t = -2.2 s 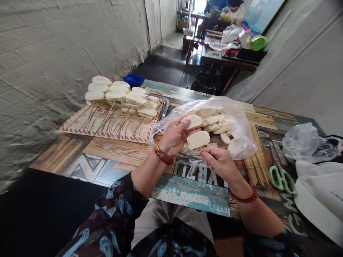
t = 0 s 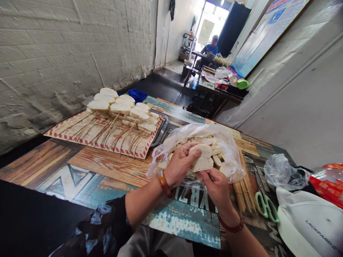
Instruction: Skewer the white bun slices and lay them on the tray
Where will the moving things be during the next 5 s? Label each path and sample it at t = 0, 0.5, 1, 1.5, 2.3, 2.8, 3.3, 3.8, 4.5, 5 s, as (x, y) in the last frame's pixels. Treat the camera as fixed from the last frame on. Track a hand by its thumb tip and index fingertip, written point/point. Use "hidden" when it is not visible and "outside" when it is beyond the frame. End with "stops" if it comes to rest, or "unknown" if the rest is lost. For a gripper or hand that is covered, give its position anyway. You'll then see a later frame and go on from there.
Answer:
bamboo skewer with white bun slice: (203, 164) (210, 172) (210, 172) (209, 173) (194, 158) (193, 159) (193, 159) (197, 161) (250, 150) (248, 153)
oval white bun slice: (201, 151) (205, 156) (205, 158) (204, 159) (193, 145) (196, 146) (197, 146) (202, 150) (254, 137) (251, 138)
left hand: (205, 150)/(205, 146) (207, 156)/(210, 150) (208, 156)/(209, 153) (208, 157)/(209, 154) (196, 140)/(194, 137) (201, 144)/(199, 144) (198, 140)/(199, 142) (206, 147)/(204, 148) (200, 145)/(198, 146) (220, 167)/(221, 167)
right hand: (200, 170)/(199, 179) (205, 176)/(206, 187) (204, 176)/(205, 185) (204, 176)/(205, 186) (197, 174)/(196, 180) (196, 169)/(195, 176) (196, 168)/(194, 173) (198, 169)/(197, 176) (248, 162)/(239, 163) (247, 162)/(239, 165)

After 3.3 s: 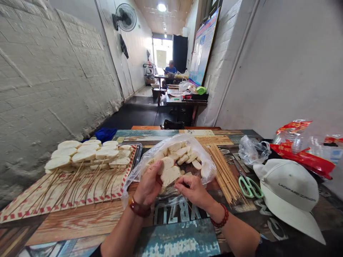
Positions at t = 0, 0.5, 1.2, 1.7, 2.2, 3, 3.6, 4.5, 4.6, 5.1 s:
bamboo skewer with white bun slice: (171, 176) (174, 176) (207, 149) (206, 152) (202, 151) (190, 170) (182, 181) stops
oval white bun slice: (166, 164) (172, 165) (205, 138) (203, 140) (200, 140) (182, 159) (174, 172) stops
left hand: (164, 159)/(169, 159) (173, 162)/(175, 162) (171, 161)/(171, 162) (200, 172)/(202, 171) (199, 166)/(198, 169) (169, 163)/(171, 157) (160, 160)/(163, 152) (160, 159)/(163, 155) stops
right hand: (175, 183)/(175, 190) (177, 185)/(179, 191) (209, 160)/(205, 163) (207, 160)/(204, 165) (204, 161)/(199, 166) (194, 177)/(193, 182) (185, 192)/(186, 195) (181, 192)/(184, 196) stops

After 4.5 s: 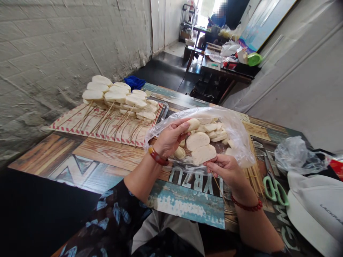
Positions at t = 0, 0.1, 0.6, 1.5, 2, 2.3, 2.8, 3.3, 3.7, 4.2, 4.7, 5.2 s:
bamboo skewer with white bun slice: (204, 154) (204, 154) (204, 154) (202, 153) (201, 152) (201, 151) (203, 150) (204, 151) (204, 152) (206, 152) (195, 144) (198, 144)
oval white bun slice: (198, 141) (198, 142) (198, 142) (198, 141) (197, 140) (198, 140) (201, 141) (202, 142) (203, 143) (202, 140) (192, 133) (197, 132)
thick white bun slice: (192, 125) (192, 124) (193, 126) (194, 129) (191, 129) (192, 129) (194, 131) (195, 132) (196, 133) (199, 129) (185, 124) (191, 122)
left hand: (192, 123)/(194, 120) (191, 123)/(194, 120) (193, 125)/(195, 121) (198, 130)/(200, 127) (197, 129)/(199, 125) (199, 129)/(200, 126) (200, 131)/(203, 128) (202, 132)/(206, 131) (203, 133)/(206, 134) (198, 129)/(201, 122) (196, 129)/(197, 124) (194, 123)/(197, 123)
right hand: (204, 165)/(204, 168) (204, 165)/(204, 168) (203, 164)/(204, 167) (202, 160)/(201, 165) (201, 162)/(200, 163) (201, 160)/(198, 158) (202, 158)/(198, 154) (202, 158)/(198, 153) (202, 159)/(199, 154) (205, 159)/(202, 156) (200, 162)/(198, 163) (201, 159)/(200, 162)

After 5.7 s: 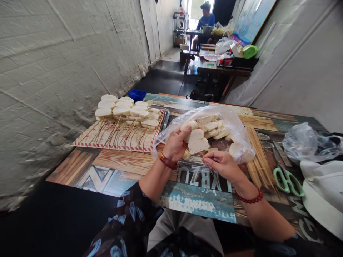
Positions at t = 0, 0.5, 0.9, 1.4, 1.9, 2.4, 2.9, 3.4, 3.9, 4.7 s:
bamboo skewer with white bun slice: (198, 146) (201, 145) (204, 143) (226, 135) (145, 110) (154, 117) (150, 120) (152, 119) stops
oval white bun slice: (196, 135) (198, 134) (201, 136) (222, 121) (145, 100) (155, 112) (151, 115) (154, 112) stops
thick white bun slice: (189, 126) (191, 125) (199, 131) (218, 107) (145, 92) (156, 107) (152, 110) (155, 107) stops
left hand: (193, 126)/(196, 125) (194, 124)/(199, 125) (204, 138)/(206, 135) (185, 143)/(190, 140) (129, 126)/(125, 125) (138, 129)/(137, 129) (133, 129)/(132, 129) (132, 140)/(130, 135) (134, 174)/(138, 163) (191, 120)/(188, 113)
right hand: (203, 159)/(203, 163) (204, 157)/(204, 161) (206, 157)/(205, 160) (224, 159)/(222, 157) (140, 119)/(147, 125) (148, 123)/(154, 129) (145, 126)/(146, 128) (151, 138)/(148, 137) (172, 167)/(169, 162) (213, 139)/(207, 132)

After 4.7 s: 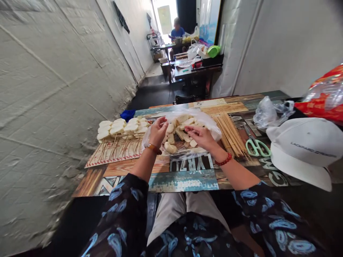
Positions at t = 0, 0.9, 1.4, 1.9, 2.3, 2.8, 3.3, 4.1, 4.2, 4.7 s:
left hand: (168, 123)/(167, 118) (174, 115)/(177, 116) (179, 130)/(177, 120) (180, 147)/(170, 129) (183, 148)/(176, 131) (195, 162)/(199, 149) (193, 156)/(197, 153) (171, 134)/(170, 133) (170, 134)/(170, 133) (160, 133)/(158, 131)
right hand: (188, 132)/(183, 128) (192, 113)/(190, 114) (203, 119)/(201, 114) (202, 126)/(201, 128) (203, 123)/(201, 125) (197, 141)/(192, 137) (210, 143)/(209, 139) (224, 134)/(230, 129) (228, 132)/(232, 129) (236, 131)/(239, 132)

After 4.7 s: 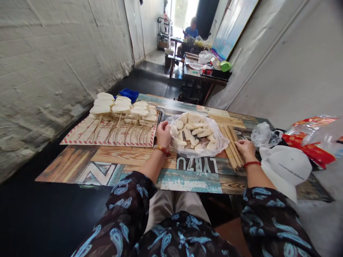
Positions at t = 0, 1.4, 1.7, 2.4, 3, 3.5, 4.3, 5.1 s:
thin bamboo skewer: hidden (235, 140) (225, 138) (197, 131) (204, 128) (211, 121) (204, 125) (194, 138)
white bun slice: hidden hidden hidden hidden (180, 129) (187, 127) (188, 124) (185, 125)
left hand: (170, 125)/(168, 123) (175, 131)/(173, 131) (176, 127)/(172, 128) (171, 131)/(175, 123) (181, 130)/(181, 125) (187, 129)/(187, 127) (189, 126)/(188, 122) (185, 123)/(186, 123)

